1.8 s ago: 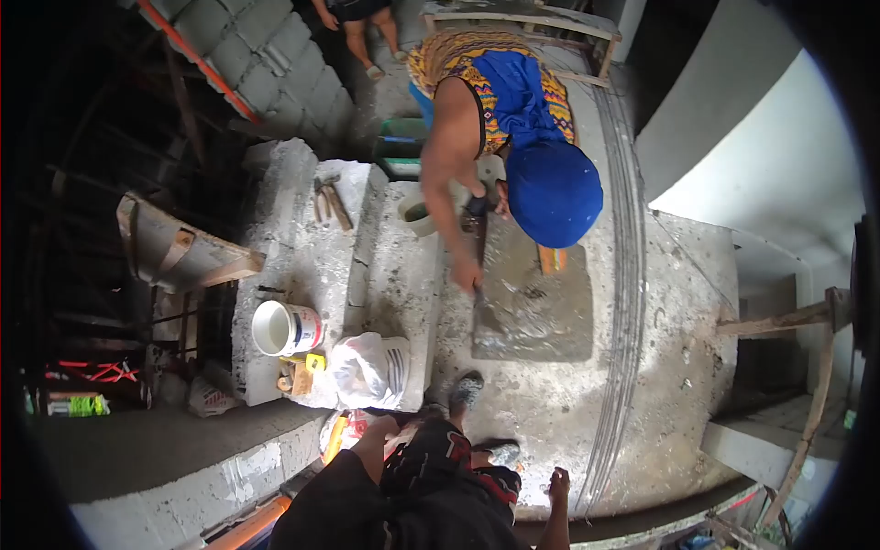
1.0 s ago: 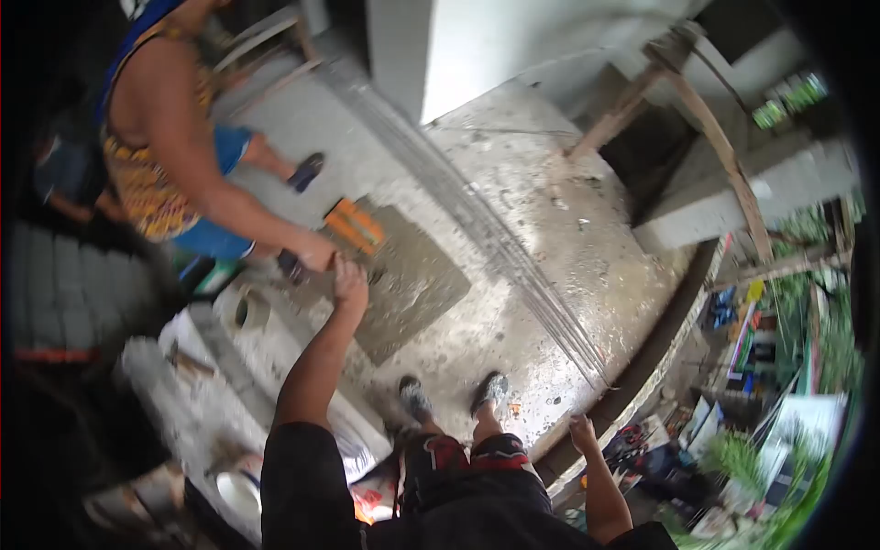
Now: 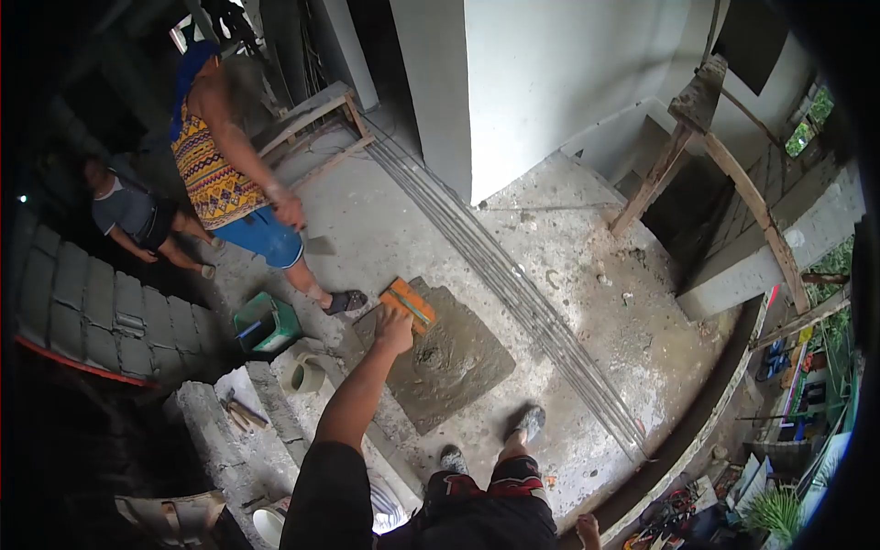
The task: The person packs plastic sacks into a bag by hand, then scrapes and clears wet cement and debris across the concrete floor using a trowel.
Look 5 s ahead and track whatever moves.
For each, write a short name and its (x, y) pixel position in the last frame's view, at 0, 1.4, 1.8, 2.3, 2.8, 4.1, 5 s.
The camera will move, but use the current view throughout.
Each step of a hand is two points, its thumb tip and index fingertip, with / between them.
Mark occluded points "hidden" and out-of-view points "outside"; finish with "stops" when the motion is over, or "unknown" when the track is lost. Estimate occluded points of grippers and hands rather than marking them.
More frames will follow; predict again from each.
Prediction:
pointed steel trowel: (316, 243) (316, 243) (514, 236) (583, 338) (554, 291) (608, 300) (618, 271)
left hand: (407, 330)/(409, 313) (405, 186)/(414, 167) (501, 214)/(497, 209) (604, 343)/(591, 336) (572, 305)/(565, 298) (609, 317)/(607, 305) (616, 287)/(615, 277)
right hand: (577, 519)/(577, 517) (610, 477)/(613, 474) (591, 505)/(591, 505) (653, 437)/(654, 437) (760, 283)/(769, 280) (755, 257)/(773, 275) (753, 259)/(772, 275)

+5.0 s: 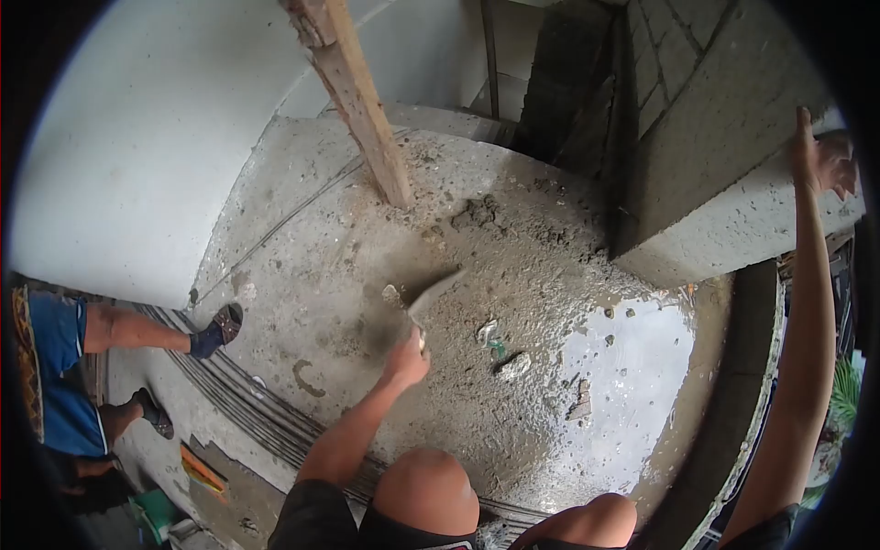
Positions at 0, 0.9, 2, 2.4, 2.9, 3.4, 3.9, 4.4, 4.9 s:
pointed steel trowel: (429, 297) (437, 220) (480, 242) (507, 230) (524, 224) (547, 208) (595, 215) (586, 185) (563, 183)
clumps of wet cement: (476, 214) (476, 214) (530, 256) (590, 243) (590, 243) (608, 225) (624, 237) stops
left hand: (424, 349)/(415, 326) (451, 252)/(435, 239) (459, 277)/(460, 256) (487, 274)/(491, 249) (509, 265)/(512, 246) (537, 250)/(539, 224) (579, 249)/(583, 234) (570, 214)/(575, 200) (563, 214)/(555, 203)

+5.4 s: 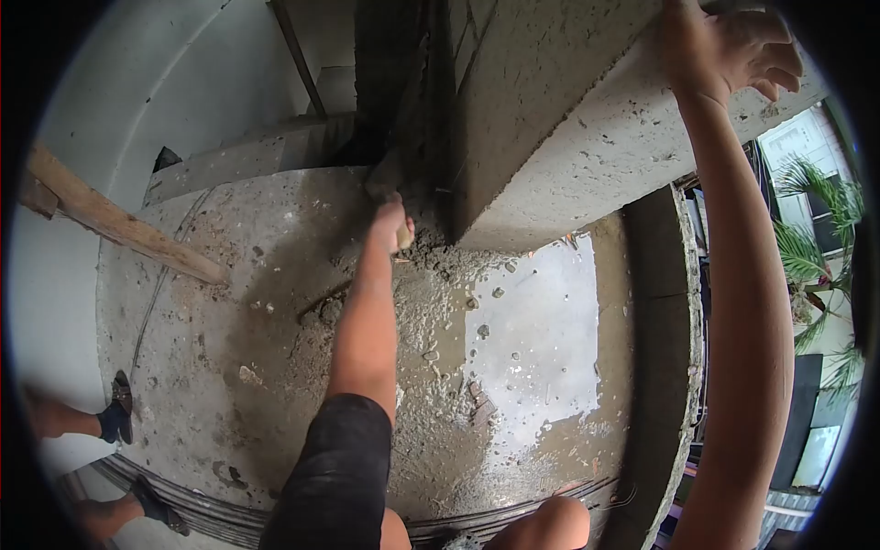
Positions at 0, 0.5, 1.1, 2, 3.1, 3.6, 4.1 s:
pointed steel trowel: (386, 179) (393, 153) (378, 165) (391, 303) hidden hidden (335, 380)
clumps of wet cement: (426, 257) (426, 257) (426, 257) (427, 327) hidden (438, 367) (438, 367)
left hand: (398, 193)/(405, 210) (408, 174)/(403, 181) (372, 208)/(369, 193) (350, 350)/(357, 326) unknown

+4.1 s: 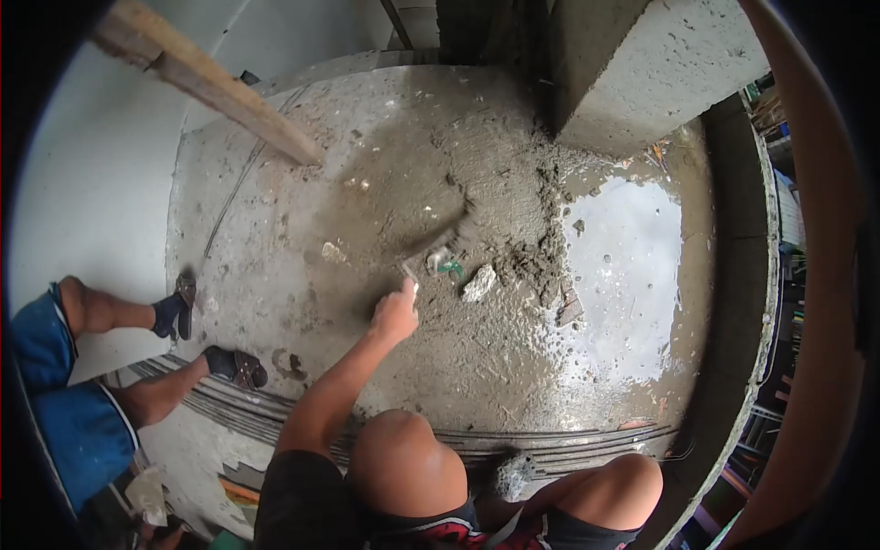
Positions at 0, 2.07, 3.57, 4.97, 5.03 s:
pointed steel trowel: (426, 253) (478, 188) (601, 179) (684, 100) (675, 109)
left hand: (411, 308)/(407, 289) (497, 245)/(483, 224) (599, 229)/(590, 213) (688, 125)/(681, 112) (677, 137)/(670, 124)

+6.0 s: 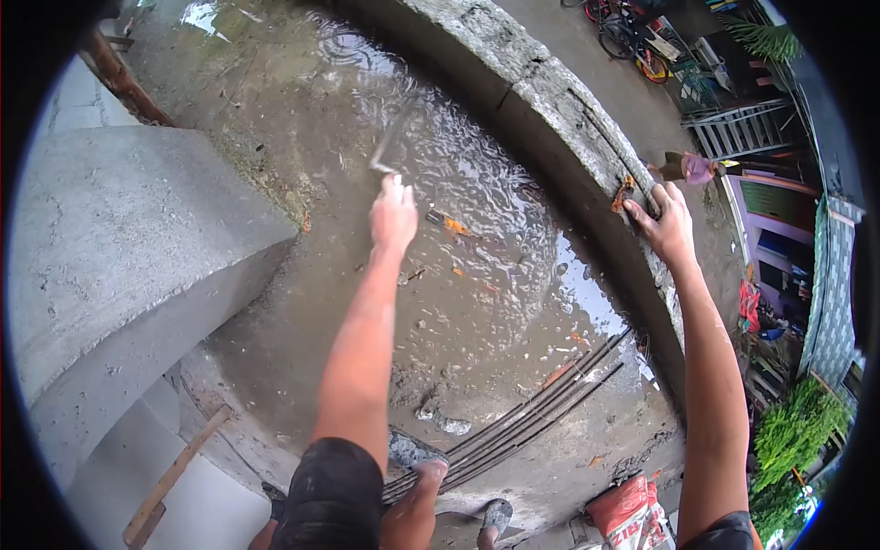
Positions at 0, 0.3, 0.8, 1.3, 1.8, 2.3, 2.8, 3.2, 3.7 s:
pointed steel trowel: (388, 146) (473, 223) (406, 263) (470, 410) (357, 468) (493, 496) (500, 502) (513, 508) (484, 529)
orange and black wrapper: (448, 223) (449, 228) (450, 236) (536, 333) stops
left hand: (411, 193)/(399, 184) (459, 276)/(450, 262) (440, 304)/(424, 295) (487, 431)/(474, 418) (391, 467)/(384, 465) (524, 503)/(514, 498) (530, 512)/(517, 508) (546, 517)/(533, 511) (521, 541)/(504, 535)
right hand: (630, 203)/(656, 204) (630, 205)/(656, 206) (627, 207)/(651, 192) (597, 395)/(609, 375) (660, 446)/(668, 436) (623, 516)/(625, 509) (635, 500)/(634, 497) (624, 501)/(622, 497) (631, 508)/(631, 505)

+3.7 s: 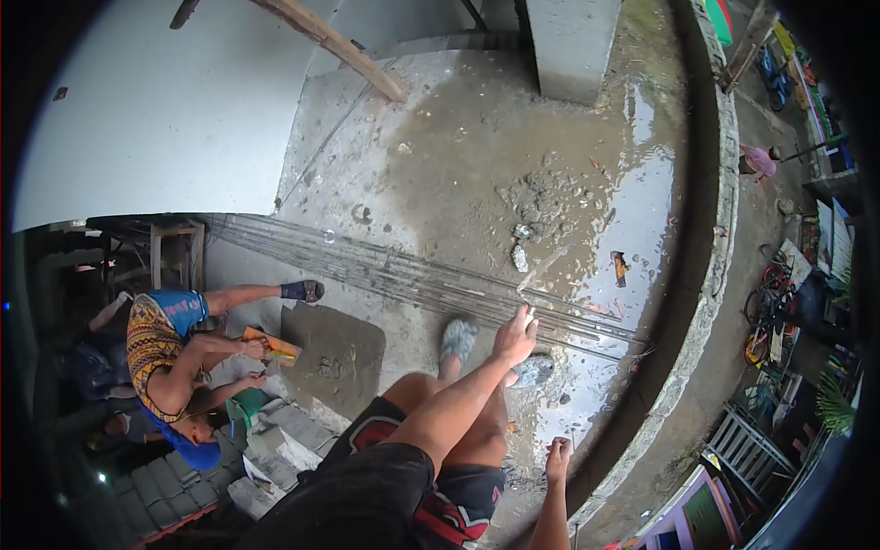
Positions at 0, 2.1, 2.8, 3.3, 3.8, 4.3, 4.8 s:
pointed steel trowel: (536, 275) hidden hidden (391, 258) (466, 238) (426, 209) (447, 259)

